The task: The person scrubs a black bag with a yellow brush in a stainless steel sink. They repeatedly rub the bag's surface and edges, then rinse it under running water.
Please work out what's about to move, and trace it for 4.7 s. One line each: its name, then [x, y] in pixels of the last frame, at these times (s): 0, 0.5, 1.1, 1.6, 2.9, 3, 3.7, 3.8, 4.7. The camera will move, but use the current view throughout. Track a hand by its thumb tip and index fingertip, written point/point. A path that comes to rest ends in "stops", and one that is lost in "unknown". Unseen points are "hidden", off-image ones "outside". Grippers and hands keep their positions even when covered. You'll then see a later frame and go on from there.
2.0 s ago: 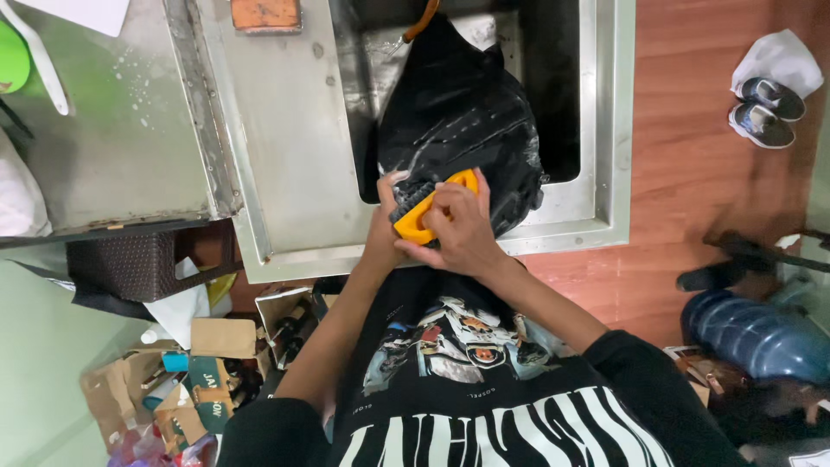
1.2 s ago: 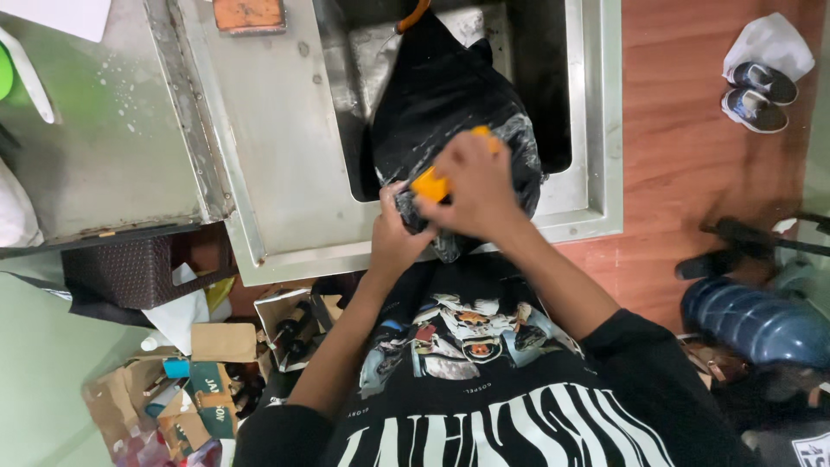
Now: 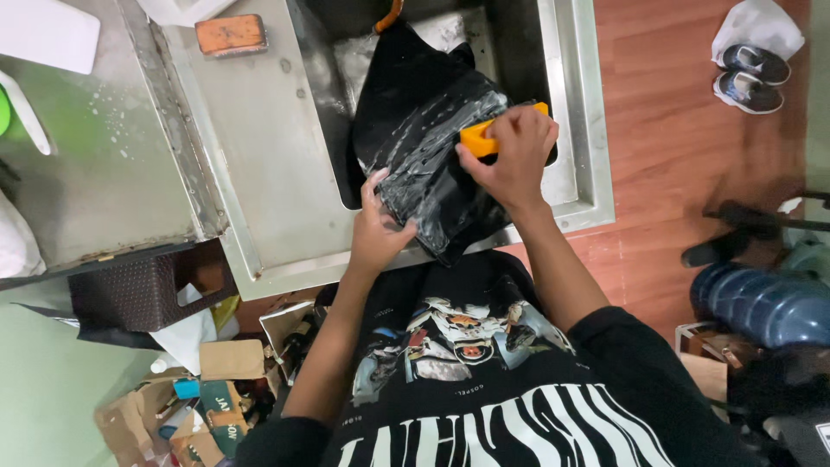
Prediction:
black bag: [434, 140] [438, 135] [439, 136] [423, 136] [404, 142] [398, 139] stops
yellow scrub brush: [502, 130] [425, 187] [464, 178] [492, 180] [463, 199] [427, 232] [399, 244] [438, 182] [403, 235]
left hand: [412, 222]/[386, 170] [415, 221]/[385, 166] [415, 211]/[399, 158] [390, 210]/[367, 155] [379, 196]/[415, 194] [378, 196]/[414, 190] [366, 196]/[409, 201] [369, 194]/[405, 190] [364, 190]/[403, 189]
right hand: [461, 144]/[493, 140] [398, 228]/[419, 206] [431, 214]/[451, 192] [460, 206]/[485, 193] [444, 216]/[468, 198] [404, 267]/[426, 248] [375, 267]/[405, 244] [418, 195]/[443, 180] [376, 272]/[398, 253]

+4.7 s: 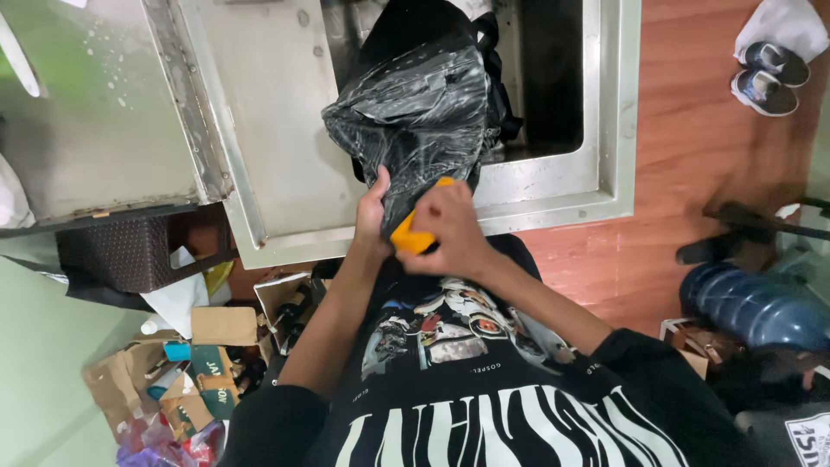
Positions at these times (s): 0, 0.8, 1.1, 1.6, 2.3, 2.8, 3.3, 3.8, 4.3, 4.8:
black bag: [418, 110] [414, 117] [347, 121] [330, 125] [331, 141] [332, 137] [333, 144] [340, 132] [329, 137] [327, 141]
yellow scrub brush: [423, 217] [453, 176] [468, 176] [353, 148] [392, 149] outside outside [350, 136] [332, 168] [340, 177]
left hand: [383, 167]/[422, 169] [376, 168]/[411, 166] [251, 166]/[285, 158] [257, 176]/[204, 155] [324, 193]/[331, 162] [312, 186]/[314, 159] [315, 187]/[314, 162] [328, 191]/[318, 168] [323, 194]/[313, 183] [332, 204]/[301, 178]
right hand: [393, 253]/[417, 235] [425, 192]/[451, 179] [453, 195]/[478, 192] [325, 167]/[352, 160] [385, 145]/[395, 152] outside outside [324, 168]/[339, 151] [319, 206]/[336, 190] [324, 213]/[342, 199]

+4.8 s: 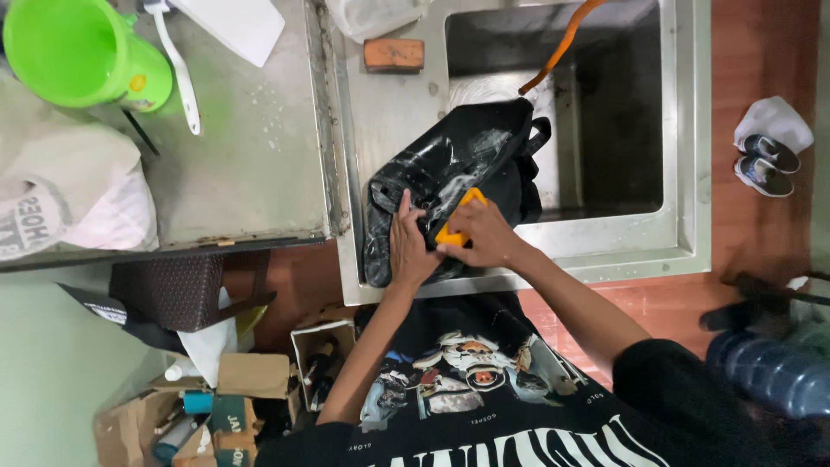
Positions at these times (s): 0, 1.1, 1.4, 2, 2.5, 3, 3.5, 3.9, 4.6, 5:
black bag: [454, 185] [447, 194] [452, 190] [444, 193] [443, 196] [449, 195] [457, 183] [463, 181] [466, 192] [422, 192]
yellow scrub brush: [458, 218] [476, 142] [418, 190] [421, 135] [473, 137] [508, 174] [500, 173] [509, 209] [560, 198] [489, 122]
left hand: [448, 242]/[425, 216] [442, 234]/[397, 223] [450, 239]/[386, 210] [445, 237]/[386, 202] [446, 237]/[386, 203] [444, 243]/[387, 208] [443, 232]/[436, 199] [446, 204]/[435, 193] [359, 185]/[360, 201] [301, 214]/[308, 214]
right hand: [440, 249]/[455, 238] [445, 165]/[467, 150] [395, 231]/[412, 209] [399, 166]/[416, 148] [451, 162]/[467, 149] [482, 194]/[502, 187] [477, 189]/[493, 182] [495, 219]/[505, 221] [551, 201]/[563, 202] [454, 129]/[475, 129]

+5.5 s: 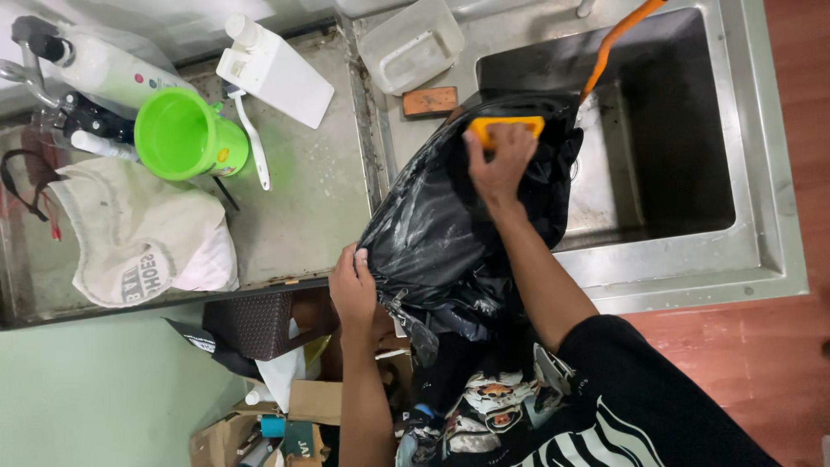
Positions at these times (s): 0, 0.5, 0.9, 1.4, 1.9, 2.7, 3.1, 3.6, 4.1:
yellow scrub brush: [504, 130] [482, 135] [440, 277] [452, 274] [426, 249] [428, 224] [417, 265] [460, 286] [545, 222]
left hand: [360, 249]/[361, 242] [364, 251]/[348, 232] [360, 257]/[362, 235] [363, 253]/[352, 237] [388, 271]/[389, 255] [400, 279]/[391, 246] [408, 304]/[391, 244] [399, 296]/[388, 241] [397, 294]/[382, 240]
right hand: [466, 135]/[486, 131] [449, 148]/[467, 141] [420, 312]/[438, 294] [438, 309]/[449, 292] [413, 285]/[421, 269] [411, 258]/[420, 244] [402, 301]/[415, 284] [442, 316]/[450, 304] [534, 205]/[534, 218]

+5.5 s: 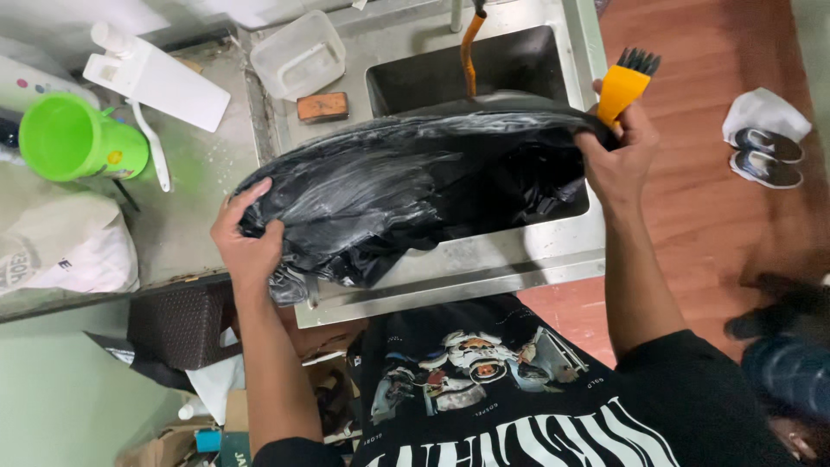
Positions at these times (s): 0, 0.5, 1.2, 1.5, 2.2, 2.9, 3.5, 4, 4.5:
black bag: [415, 188] [402, 186] [435, 225] [430, 222] [435, 228] [425, 231] [428, 239] [436, 236] [435, 236]
yellow scrub brush: [625, 86] [592, 138] [565, 180] [566, 191] [483, 228] [539, 174] [524, 180] [431, 171] [420, 185]
left hand: [270, 221]/[270, 183] [188, 192]/[189, 142] [333, 203]/[338, 182] [477, 212]/[478, 152] [460, 284]/[466, 259] [466, 282]/[463, 251] [463, 294]/[461, 262] stops
right hand: [583, 127]/[595, 86] [711, 133]/[731, 156] [543, 195]/[550, 177] [545, 215]/[553, 195] [461, 241]/[475, 240] [516, 161]/[550, 168] [490, 166]/[517, 172] [410, 157]/[422, 164] [390, 180]/[404, 189]

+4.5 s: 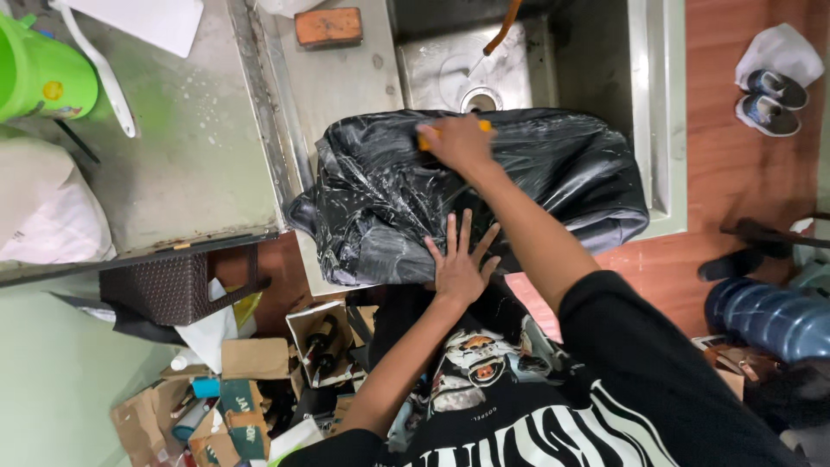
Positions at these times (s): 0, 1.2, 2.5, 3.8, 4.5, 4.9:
yellow scrub brush: [454, 134] [528, 229] [600, 186] [507, 235] [633, 236] [606, 204]
left hand: [498, 255]/[496, 223] [495, 263]/[495, 224] [456, 242]/[427, 169] [457, 243]/[431, 170] [452, 244]/[432, 172] [438, 253]/[431, 172]
right hand: [420, 127]/[433, 137] [497, 245]/[509, 244] [556, 185]/[577, 188] [467, 262]/[484, 249] [596, 231]/[606, 241] [561, 209]/[572, 221]

